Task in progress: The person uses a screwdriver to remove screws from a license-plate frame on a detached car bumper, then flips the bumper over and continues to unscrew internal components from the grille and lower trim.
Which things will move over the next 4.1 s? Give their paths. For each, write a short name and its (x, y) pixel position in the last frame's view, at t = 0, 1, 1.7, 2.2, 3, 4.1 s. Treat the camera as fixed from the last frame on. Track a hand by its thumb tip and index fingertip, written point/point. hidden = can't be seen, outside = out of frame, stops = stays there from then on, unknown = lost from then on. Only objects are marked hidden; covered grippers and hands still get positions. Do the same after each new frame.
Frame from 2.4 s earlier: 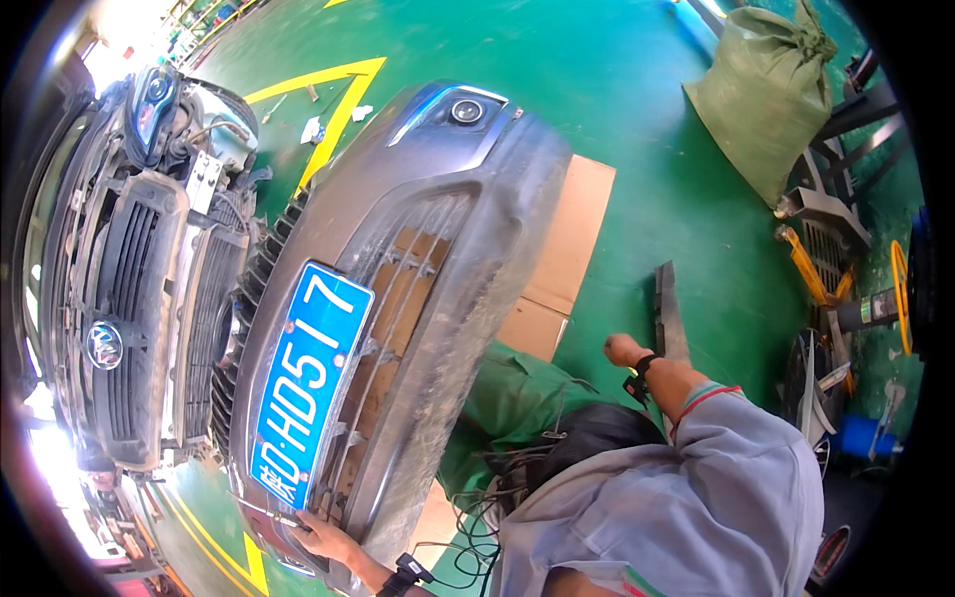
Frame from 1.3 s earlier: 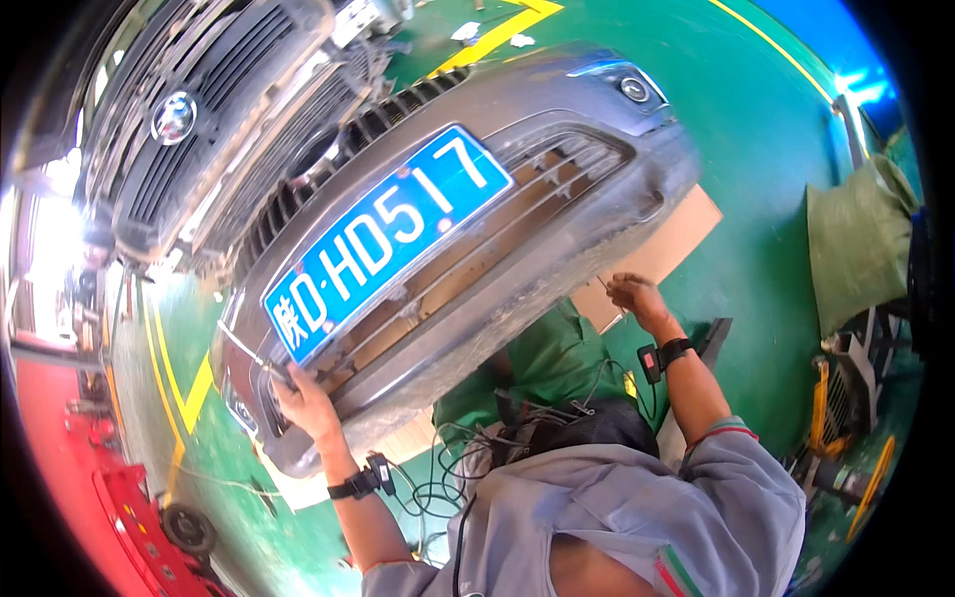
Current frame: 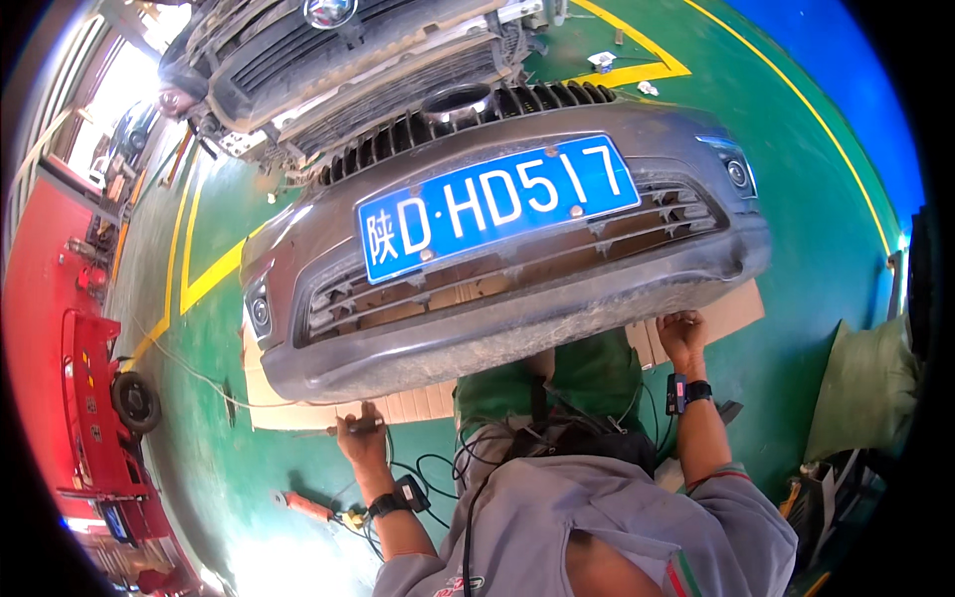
gray-brown car bumper with grille and blue license plate: (500, 246) (417, 233) (401, 243) (401, 189) (436, 195) (449, 189)
dark-handled screwdriver: (346, 428) (333, 419) (367, 425) hidden hidden (380, 372)
left hand: (330, 424)/(345, 426) (336, 415)/(362, 426) (376, 409)/(396, 408) (394, 398)/(393, 384) (431, 336)/(434, 332) (372, 354)/(374, 354)
right hand: (684, 313)/(687, 322) (433, 115)/(465, 113) (415, 121)/(446, 122) (399, 76)/(425, 82) (367, 184)/(382, 179) (406, 278)/(420, 271)

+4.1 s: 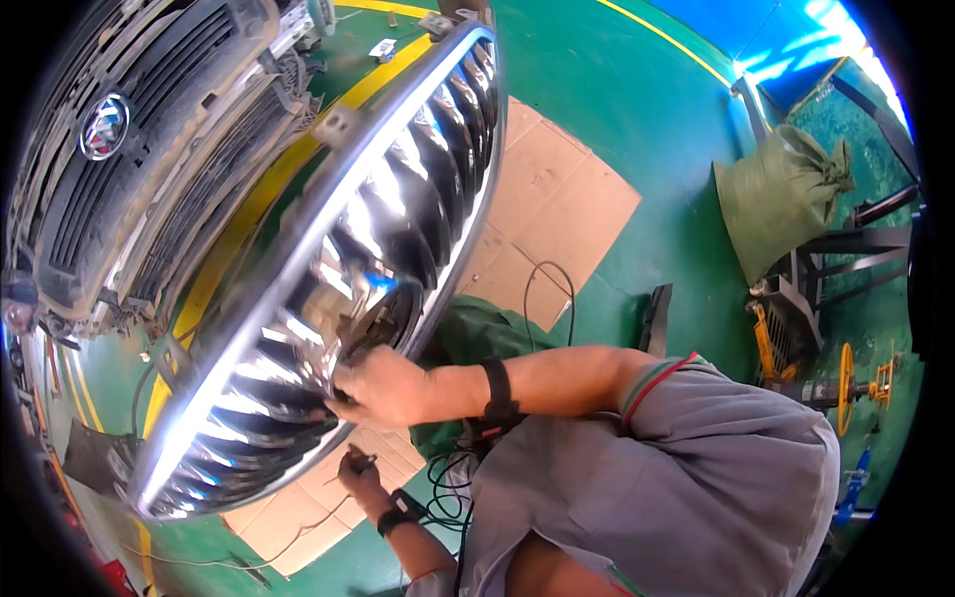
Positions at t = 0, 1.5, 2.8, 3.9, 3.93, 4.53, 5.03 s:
gray-brown car bumper with grille and blue license plate: (328, 284) (396, 364) (406, 342) (413, 337) (415, 336) (426, 338) (416, 341)
dark-handled screwdriver: (355, 467) (312, 576) (367, 552) (363, 551) (363, 552) (339, 567) (369, 540)
left hand: (337, 456)/(339, 455) (314, 557)/(291, 557) (358, 537)/(351, 534) (366, 535)/(376, 537) (367, 536)/(379, 540) (346, 550)/(365, 560) (374, 528)/(387, 535)
right hand: (344, 410)/(351, 393) (557, 248)/(556, 223) (580, 356)/(552, 341) (582, 341)/(546, 320) stops

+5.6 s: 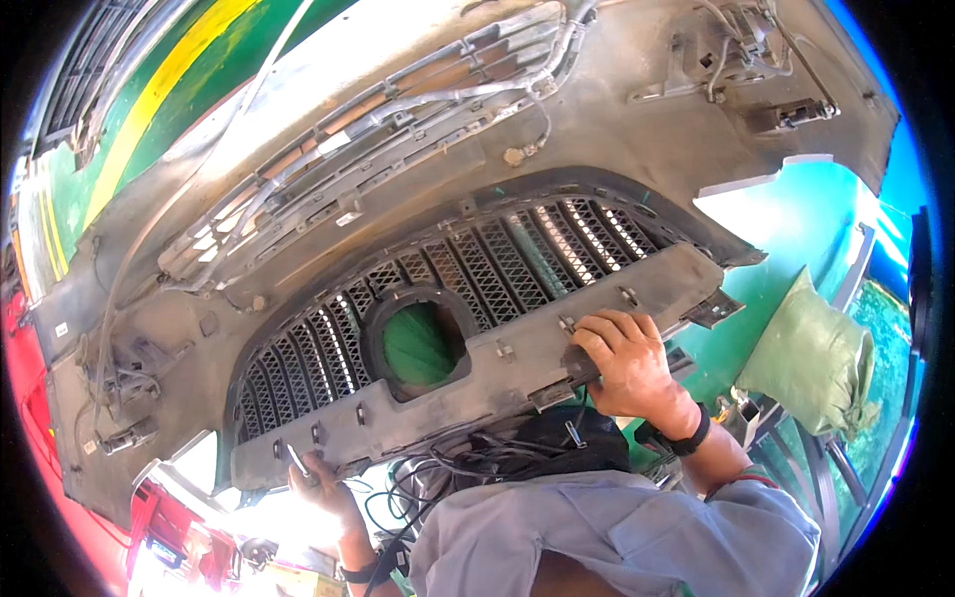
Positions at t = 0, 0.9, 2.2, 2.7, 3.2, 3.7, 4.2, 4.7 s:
gray-brown car bumper with grille and blue license plate: (395, 239) (380, 258) (303, 300) (303, 300) (367, 252) (372, 187) (350, 188) (355, 188)
dark-handled screwdriver: (303, 469) (312, 457) (304, 488) (430, 403) (506, 363) (690, 329) (593, 338) (565, 351)
left hand: (307, 456)/(312, 459) (315, 448)/(323, 461) (304, 494)/(334, 492) (282, 503)/(294, 495) (275, 436)/(278, 416) (242, 429)/(246, 415) (237, 451)/(241, 436) (264, 472)/(267, 456)
right hand: (602, 380)/(579, 337) (599, 363)/(585, 334) (446, 497)/(421, 446) (466, 432)/(475, 414) (536, 393)/(549, 370) (673, 337)/(666, 346) (579, 351)/(582, 354) (558, 364)/(561, 367)

